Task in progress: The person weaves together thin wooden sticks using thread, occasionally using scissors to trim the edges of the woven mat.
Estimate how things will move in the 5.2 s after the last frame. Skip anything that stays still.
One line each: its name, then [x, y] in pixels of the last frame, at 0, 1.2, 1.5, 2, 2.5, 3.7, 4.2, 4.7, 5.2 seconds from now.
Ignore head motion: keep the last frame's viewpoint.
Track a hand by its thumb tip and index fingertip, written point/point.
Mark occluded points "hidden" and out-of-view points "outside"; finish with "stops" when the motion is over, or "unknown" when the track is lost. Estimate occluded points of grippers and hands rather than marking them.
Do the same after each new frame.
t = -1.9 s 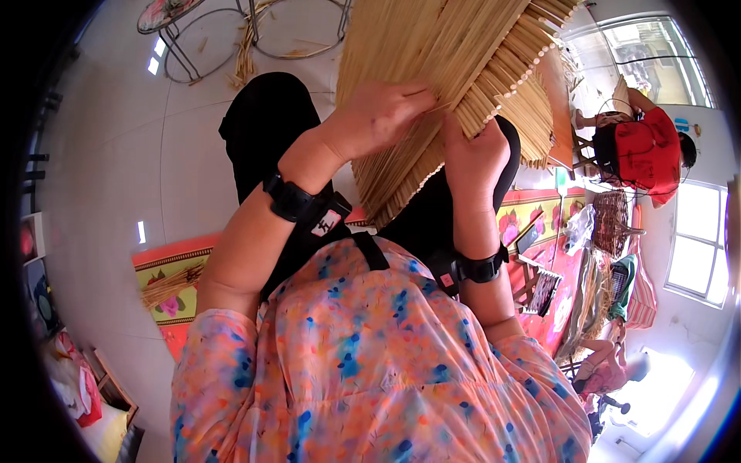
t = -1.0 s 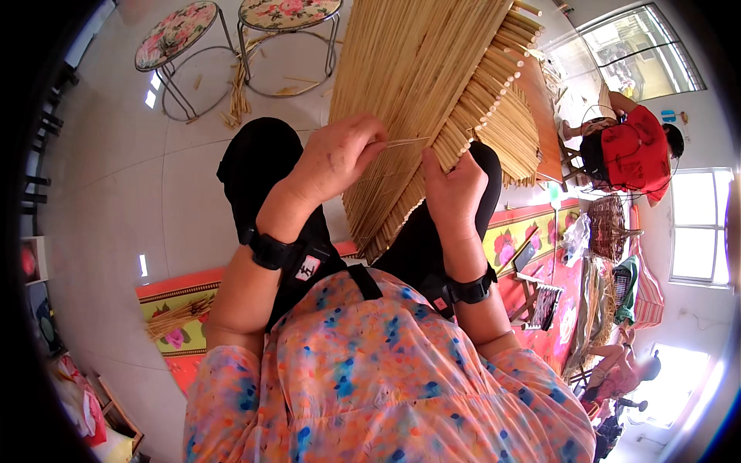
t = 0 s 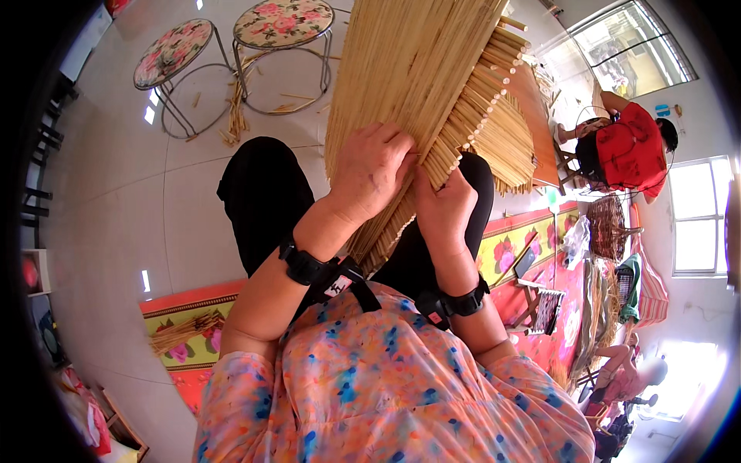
large woven stick mat: [417, 93] [404, 102] [410, 93] [400, 76] [413, 89] [416, 139] [415, 128] [410, 132] [394, 118]
white thread: hidden [367, 188] [353, 184] [322, 178] [242, 192] stops
left hand: [402, 156]/[405, 147] [313, 131]/[322, 112] [390, 158]/[393, 151] [216, 217]/[206, 226] [314, 153]/[318, 128] [325, 169]/[327, 149] [383, 189]/[384, 181] [346, 203]/[344, 195] [365, 231]/[356, 189]
right hand: [421, 165]/[430, 156] [411, 165]/[420, 153] [406, 169]/[415, 158] [384, 172]/[400, 151] [398, 173]/[413, 152] [434, 153]/[442, 144] [438, 138]/[448, 133] [447, 119]/[452, 120] [433, 76]/[436, 87]

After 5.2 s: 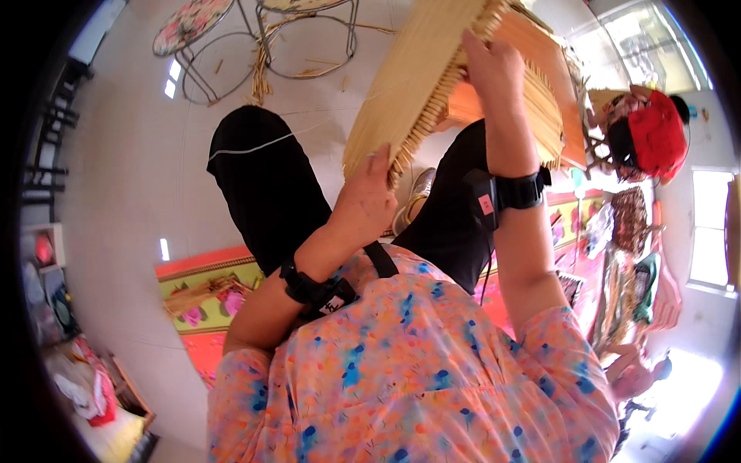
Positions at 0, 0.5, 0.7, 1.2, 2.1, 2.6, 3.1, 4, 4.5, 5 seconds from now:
large woven stick mat: [423, 75] [354, 76] [356, 68] [356, 60] [369, 44] [391, 83] [395, 104] [433, 88] [427, 80] [364, 51]
green-handled scissors: hidden hidden hidden hidden hidden hidden [271, 267] [257, 259] [248, 254] [144, 148]
left hand: [389, 189]/[382, 145] [323, 153]/[327, 120] [322, 153]/[326, 120] [324, 161]/[327, 129] [348, 183]/[330, 150] [342, 199]/[337, 142] [203, 254]/[196, 252] [279, 266]/[275, 269] [245, 253]/[247, 250] [174, 192]/[160, 158]
right hand: [463, 36]/[466, 49] [351, 137]/[348, 139] [333, 143]/[331, 142] [325, 142]/[322, 149] [348, 111]/[371, 96] [366, 137]/[397, 94] [414, 125]/[418, 99] [424, 138]/[430, 111] [407, 141]/[425, 103] [348, 141]/[369, 94]

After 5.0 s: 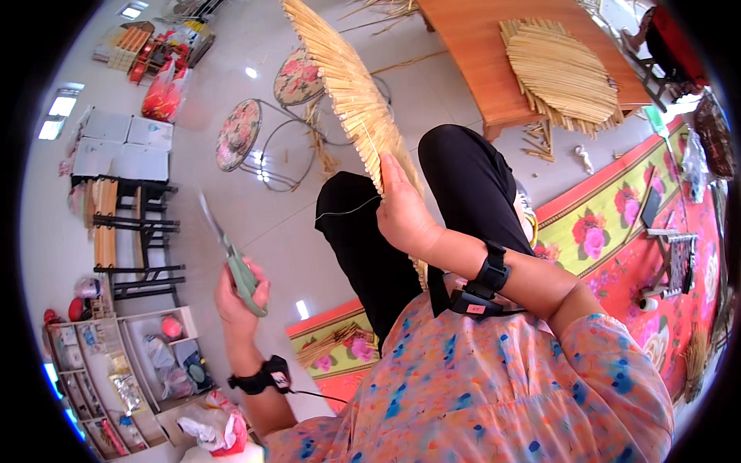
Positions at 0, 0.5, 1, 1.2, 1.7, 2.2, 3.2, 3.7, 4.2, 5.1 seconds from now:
large woven stick mat: [361, 122] [352, 116] [350, 125] [351, 124] [349, 123] [352, 119] [346, 120] [346, 119] [353, 123] [365, 159]
green-handled scissors: [234, 260] [300, 183] [316, 158] [318, 164] [327, 170] [327, 169] [336, 148] [340, 145] [279, 167] [391, 333]
left hand: [266, 282]/[249, 262] [227, 238]/[233, 196] [240, 192]/[241, 165] [249, 201]/[245, 179] [257, 207]/[258, 200] [256, 205]/[262, 194] [261, 174]/[266, 166] [265, 185]/[272, 173] [238, 243]/[240, 197] [404, 348]/[400, 346]
right hand: [388, 201]/[388, 154] [357, 211]/[369, 161] [344, 221]/[363, 175] [342, 223]/[361, 176] [343, 224]/[362, 179] [341, 227]/[361, 181] [339, 147]/[339, 152] [336, 150]/[338, 156] [377, 89]/[376, 98] [354, 110]/[358, 96]

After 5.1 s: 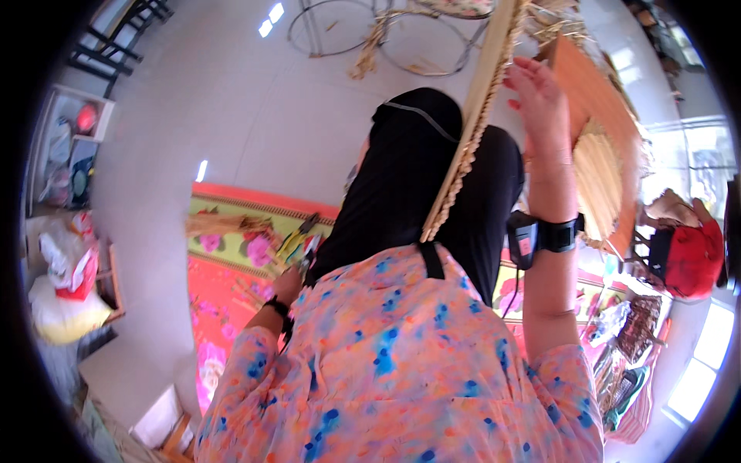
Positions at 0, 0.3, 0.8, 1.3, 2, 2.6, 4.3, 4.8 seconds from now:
large woven stick mat: [480, 104] [488, 83] [492, 61] [495, 71] [552, 124] [553, 138] hidden [649, 204]
white thread: hidden hidden hidden hidden [562, 111] [541, 113] hidden hidden
left hand: [299, 275]/[295, 270] [305, 277]/[301, 277] [298, 224]/[294, 219] [335, 118]/[333, 98] [557, 116]/[556, 100] [546, 113]/[539, 121] unknown
right hand: [509, 67]/[512, 61] [495, 61]/[522, 60] [475, 61]/[517, 53] [497, 57]/[502, 53] [554, 169]/[573, 143] [545, 178]/[574, 148] unknown

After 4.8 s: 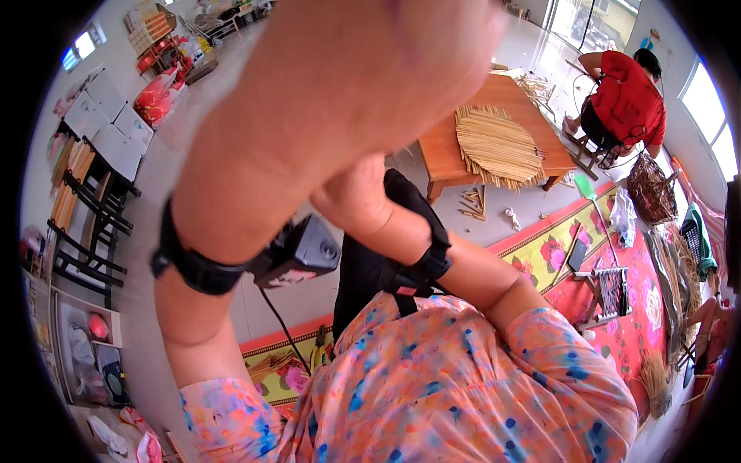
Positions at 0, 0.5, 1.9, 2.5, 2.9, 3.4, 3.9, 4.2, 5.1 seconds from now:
large woven stick mat: [435, 109] [440, 121] [384, 207] [385, 210] [388, 204] [378, 177] [386, 185] [373, 214] [381, 195]
white thread: hidden [434, 153] [319, 222] [318, 146] [318, 146] [318, 146] [318, 146] [318, 146] hidden
left hand: [442, 22]/outside [418, 149]/[427, 110] [322, 254]/[321, 228] [322, 233]/[329, 234] [322, 229]/[326, 226] [305, 190]/[312, 192] [299, 192]/[305, 197] [289, 187]/[292, 195] [298, 226]/[299, 231]
right hand: [308, 166]/[340, 97] [367, 235]/[372, 208] [474, 201]/[460, 205] [475, 205]/[465, 206] [481, 209]/[470, 208] [448, 200]/[435, 200] [438, 225]/[432, 232] [463, 225]/[459, 231] [439, 224]/[438, 227]

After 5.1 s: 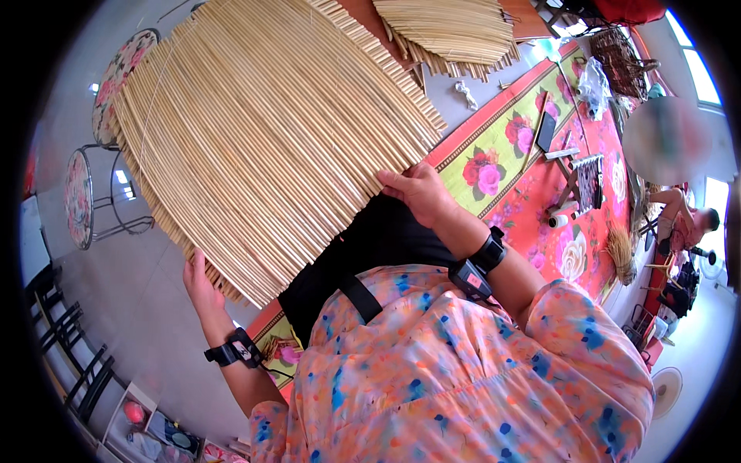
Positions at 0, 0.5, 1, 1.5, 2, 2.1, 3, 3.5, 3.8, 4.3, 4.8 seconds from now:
large woven stick mat: [272, 139] [271, 136] [270, 135] [269, 127] [271, 133] [270, 130] [242, 140] stops
white thread: hidden hidden hidden [134, 240] [145, 253] [206, 231] [269, 251] outside [201, 339] [244, 188] [255, 197]
left hand: [194, 248]/[200, 243] [193, 248]/[201, 243] [173, 264]/[181, 261] [136, 320]/[138, 317] [141, 281]/[125, 264] [211, 245]/[200, 221] [223, 301]/[220, 297] outside [162, 461]/outside [213, 233]/[220, 230] [235, 266]/[238, 256]
right hand: [379, 169]/[377, 167] [416, 148]/[411, 145] [405, 144]/[399, 141] [413, 147]/[408, 139] [412, 154]/[404, 139] [415, 156]/[405, 143] [338, 195]/[326, 191] [234, 306]/[215, 305] outside/[334, 435] [299, 194]/[280, 174] [264, 234]/[259, 231]

